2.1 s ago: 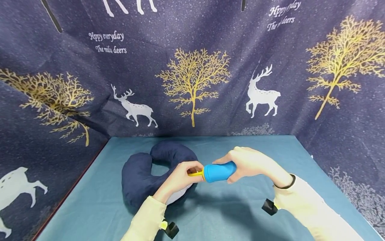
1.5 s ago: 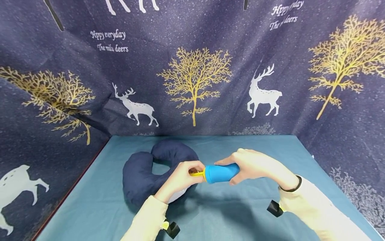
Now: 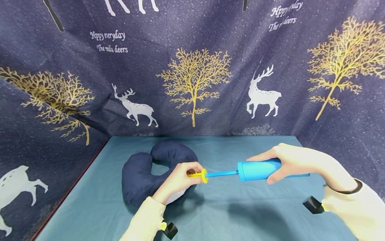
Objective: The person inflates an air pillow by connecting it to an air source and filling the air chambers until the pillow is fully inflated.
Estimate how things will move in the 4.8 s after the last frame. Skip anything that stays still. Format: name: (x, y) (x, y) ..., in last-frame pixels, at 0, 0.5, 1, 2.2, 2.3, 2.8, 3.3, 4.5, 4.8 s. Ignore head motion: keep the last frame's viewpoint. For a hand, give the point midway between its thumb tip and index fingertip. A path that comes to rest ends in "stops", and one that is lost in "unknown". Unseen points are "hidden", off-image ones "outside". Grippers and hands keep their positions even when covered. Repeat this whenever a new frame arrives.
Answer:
blue hand pump with yellow nozzle: (258, 170) (266, 169) (243, 168) (229, 172) (233, 171) (252, 170) (268, 168) (229, 171) (228, 172)
right hand: (258, 173) (266, 171) (241, 171) (226, 175) (229, 174) (251, 172) (269, 169) (224, 174) (222, 175)

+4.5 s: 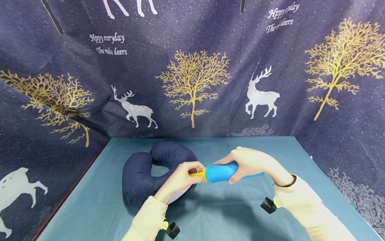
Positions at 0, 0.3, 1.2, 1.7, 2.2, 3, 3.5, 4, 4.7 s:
blue hand pump with yellow nozzle: (228, 171) (227, 172) (247, 172) (265, 171) (267, 170) (232, 172) (229, 174) (239, 173) (262, 171)
right hand: (223, 175) (221, 175) (243, 175) (265, 173) (267, 172) (226, 175) (223, 177) (235, 176) (261, 174)

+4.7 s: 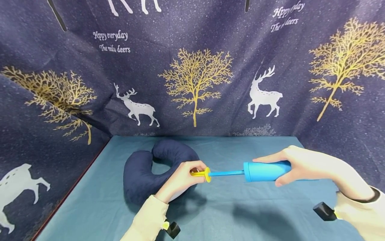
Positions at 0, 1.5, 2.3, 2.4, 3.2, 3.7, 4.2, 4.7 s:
blue hand pump with yellow nozzle: (265, 171) (231, 169) (231, 176) (231, 176) (256, 174) (271, 173) (268, 170) (253, 169)
right hand: (264, 174) (225, 171) (223, 178) (225, 177) (253, 176) (270, 175) (266, 172) (249, 171)

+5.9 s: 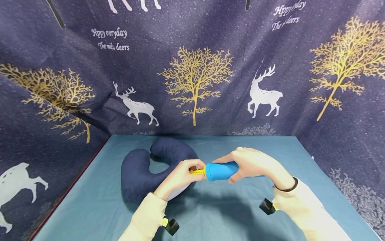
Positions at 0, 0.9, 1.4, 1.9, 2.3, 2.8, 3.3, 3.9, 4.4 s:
blue hand pump with yellow nozzle: (228, 171) (229, 174) (230, 177) (231, 179) (230, 184) (229, 189) (228, 193) (228, 183) (229, 178)
left hand: (206, 175) (180, 175) (176, 172) (175, 174) (177, 178) (178, 180) stops
right hand: (221, 173) (223, 177) (224, 179) (225, 180) (224, 185) (213, 187) (207, 195) (210, 189) (211, 184)

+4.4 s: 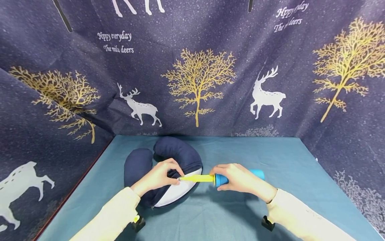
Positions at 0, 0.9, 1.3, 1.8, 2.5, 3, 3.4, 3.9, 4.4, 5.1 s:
blue hand pump with yellow nozzle: (231, 179) (233, 180) (234, 183) (249, 179) (255, 168) (262, 164) (265, 168) (266, 172) stops
right hand: (213, 184) (215, 187) (216, 188) (231, 180) (239, 163) (245, 156) (250, 159) (251, 165) stops

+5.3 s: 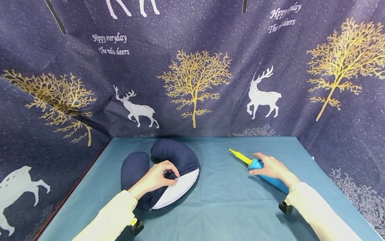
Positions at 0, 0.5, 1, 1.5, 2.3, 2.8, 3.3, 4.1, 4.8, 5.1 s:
right hand: (251, 164) (251, 161) (247, 157) (240, 155) (209, 160) (191, 169) (182, 175) (178, 178) stops

